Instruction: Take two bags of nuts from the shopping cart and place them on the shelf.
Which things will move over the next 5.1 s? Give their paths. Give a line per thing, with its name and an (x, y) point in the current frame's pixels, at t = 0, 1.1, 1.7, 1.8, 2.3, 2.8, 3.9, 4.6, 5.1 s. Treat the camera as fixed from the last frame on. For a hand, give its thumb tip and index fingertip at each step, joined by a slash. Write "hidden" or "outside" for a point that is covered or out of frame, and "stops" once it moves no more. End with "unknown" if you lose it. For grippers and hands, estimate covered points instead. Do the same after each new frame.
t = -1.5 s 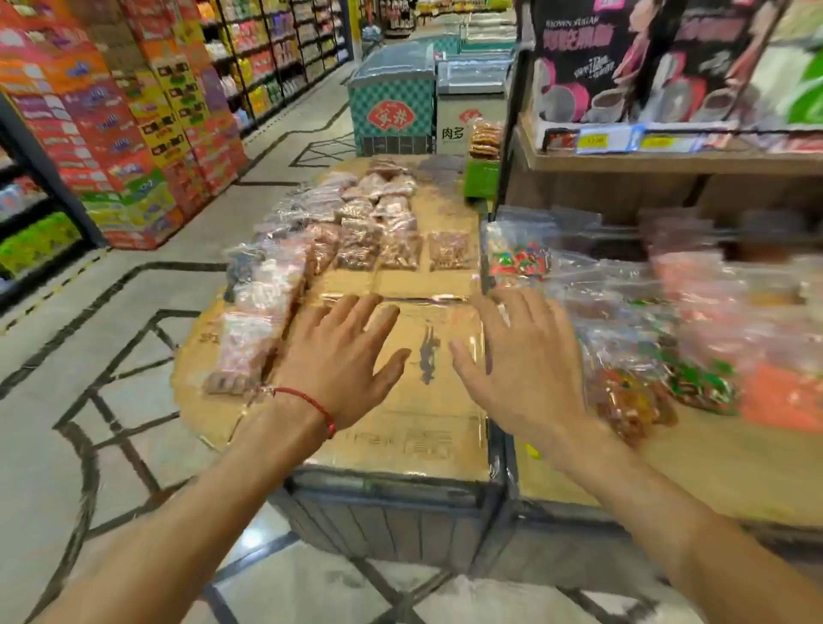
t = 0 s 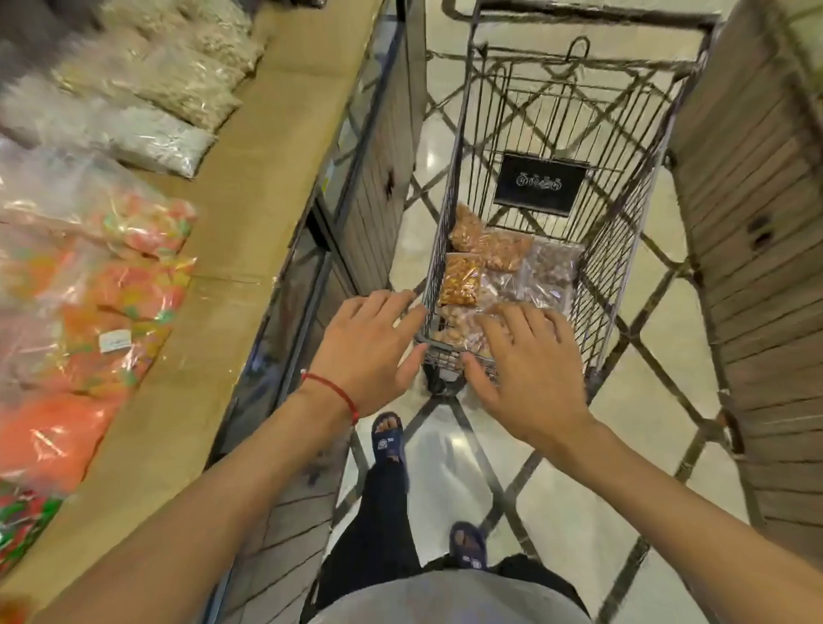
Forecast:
clear zip bag of almonds: (460, 279) (460, 279) (460, 279) (460, 279) (460, 279) (459, 284) (463, 287) (486, 280) (440, 310)
clear zip bag of almonds: (503, 248) (503, 248) (503, 248) (503, 248) (508, 247) (519, 245) (543, 281) (551, 261) (534, 293)
left hand: (420, 349)/(414, 314) (484, 196)/(483, 189) (482, 239)/(481, 234) (487, 245)/(485, 239) (483, 261)/(478, 256) (471, 275)/(456, 274) (485, 276)/(451, 274) (515, 257)/(492, 264) (457, 302)/(446, 292)
right hand: (472, 349)/(487, 321) (548, 210)/(561, 208) (519, 250)/(527, 254) (518, 253)/(526, 257) (505, 240)/(514, 249) (515, 250)/(522, 250) (543, 285)/(551, 278) (564, 250)/(544, 262) (532, 297)/(528, 286)

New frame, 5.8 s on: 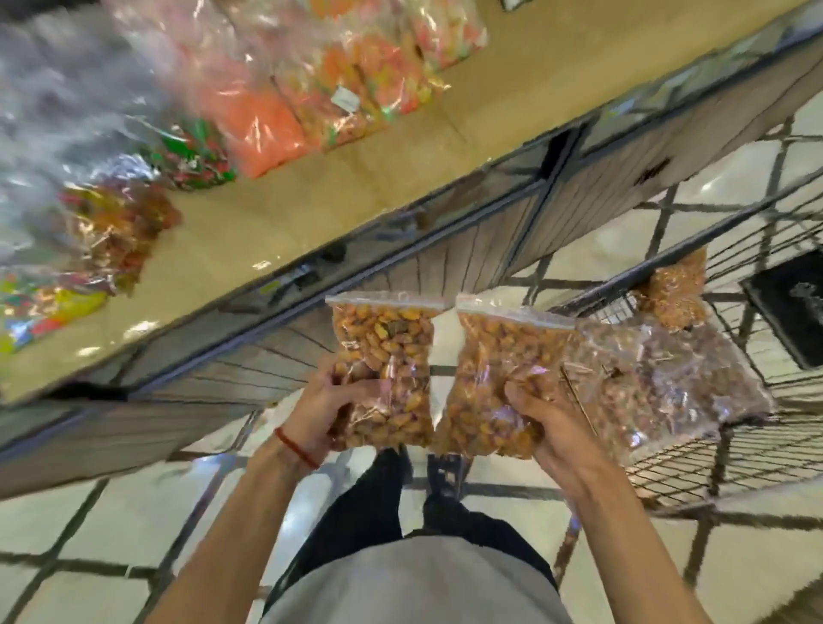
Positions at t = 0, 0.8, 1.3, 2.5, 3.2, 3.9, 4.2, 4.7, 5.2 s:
clear zip bag of almonds: (382, 373) outside outside outside outside outside stops
clear zip bag of almonds: (503, 380) (1, 424) outside outside outside outside outside outside outside
left hand: (392, 397)/(387, 371) outside outside outside outside outside outside outside outside
right hand: (492, 399)/(486, 375) outside/(20, 407) outside outside outside outside outside outside outside

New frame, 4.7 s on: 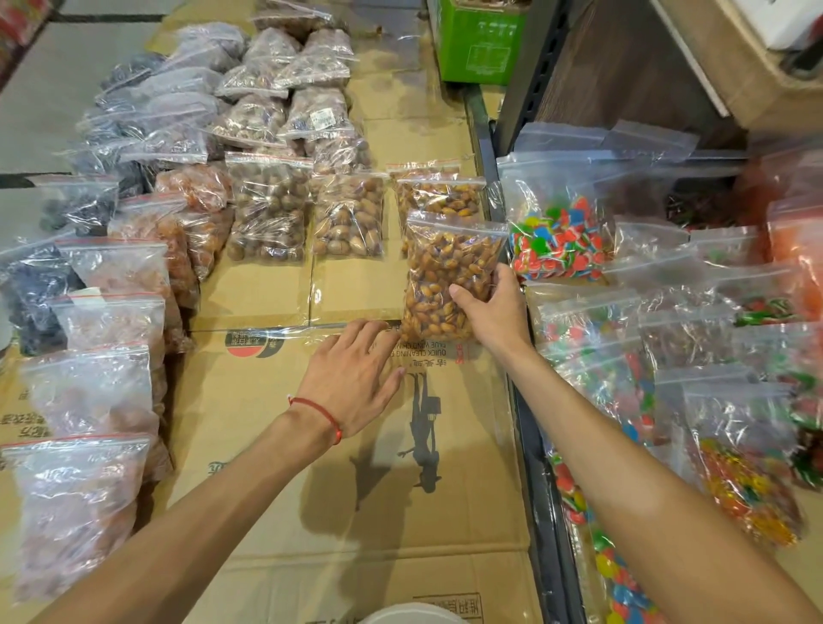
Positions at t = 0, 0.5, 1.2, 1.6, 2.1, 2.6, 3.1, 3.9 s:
clear zip bag of almonds: (449, 278) (445, 320) (445, 320) (445, 320) hidden hidden hidden hidden
left hand: (399, 366)/(390, 336) (408, 389)/(395, 354) (540, 494)/(517, 444) (680, 609)/(668, 540) outside outside outside outside
right hand: (447, 284)/(475, 272) (483, 346)/(495, 314) (608, 502)/(624, 463) outside outside outside outside outside

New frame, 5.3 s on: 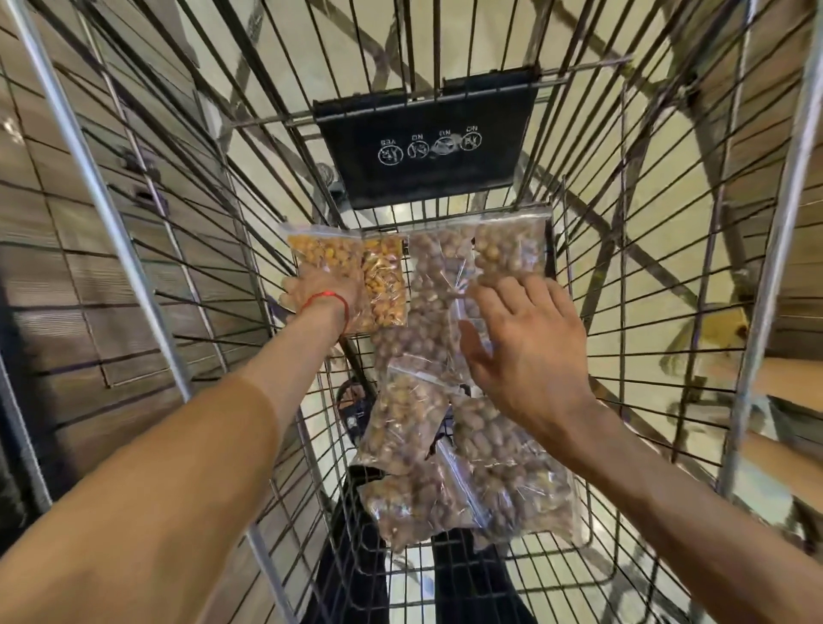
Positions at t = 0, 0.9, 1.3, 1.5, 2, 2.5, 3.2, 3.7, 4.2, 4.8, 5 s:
clear zip bag of almonds: (325, 268) (335, 267) (312, 309) (312, 311) (309, 309) (310, 311) (323, 323) (324, 347) (357, 462) outside outside
clear zip bag of almonds: (385, 278) (385, 278) (374, 280) (374, 282) (370, 283) (403, 285) (410, 280) (446, 312) (503, 469) outside outside
left hand: (358, 268)/(318, 271) (358, 276)/(331, 270) (334, 317)/(309, 311) (333, 324)/(304, 319) (331, 325)/(304, 322) (332, 324)/(306, 322) (345, 336)/(324, 329) (358, 360)/(329, 355) (360, 524)/(325, 461) outside outside
right hand: (474, 335)/(487, 307) (436, 315)/(437, 286) (384, 282)/(400, 261) (374, 282)/(392, 267) (371, 298)/(392, 278) (409, 278)/(418, 276) (407, 276)/(414, 276) (454, 334)/(441, 320) (478, 572)/(494, 450) outside outside

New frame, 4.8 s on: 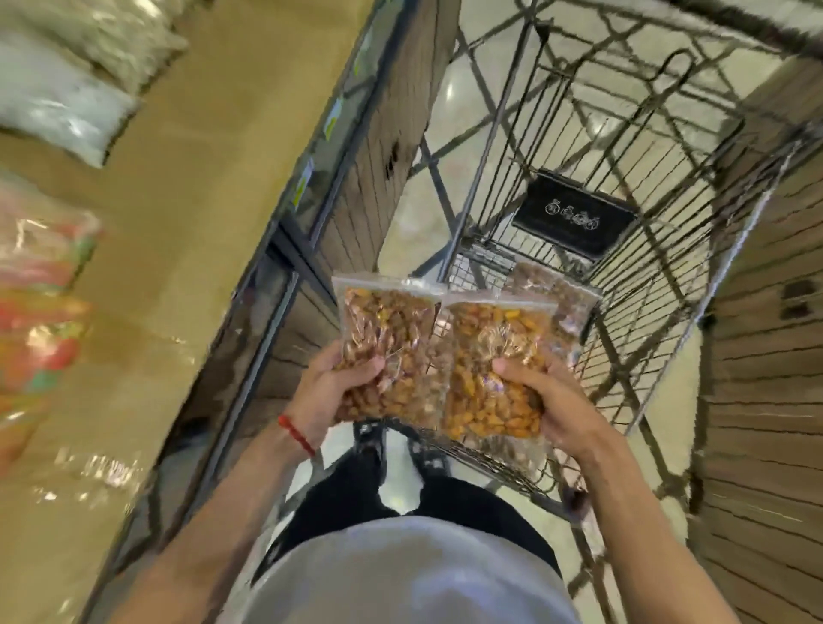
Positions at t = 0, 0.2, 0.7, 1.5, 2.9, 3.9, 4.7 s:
clear zip bag of almonds: (390, 352) (348, 401) outside outside outside outside outside
clear zip bag of almonds: (495, 365) (461, 381) (266, 523) outside outside outside outside
left hand: (396, 366)/(385, 344) (352, 423)/(346, 394) outside outside outside outside outside
right hand: (486, 374)/(496, 337) (456, 389)/(466, 338) (240, 587)/(261, 479) outside outside outside outside

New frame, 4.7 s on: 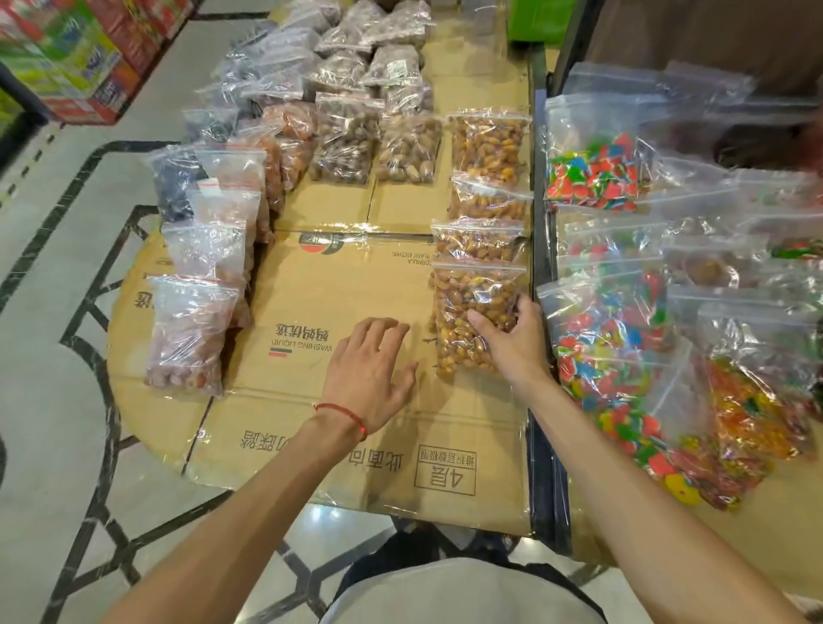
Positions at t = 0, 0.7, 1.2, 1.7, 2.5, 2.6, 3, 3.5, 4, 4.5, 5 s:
left hand: (411, 363)/(401, 333) (490, 386)/(476, 350) (595, 460)/(587, 403) outside/(782, 589) outside outside outside outside outside outside outside
right hand: (467, 314)/(494, 296) (551, 397)/(557, 357) (647, 521)/(688, 483) outside outside outside outside outside outside outside outside

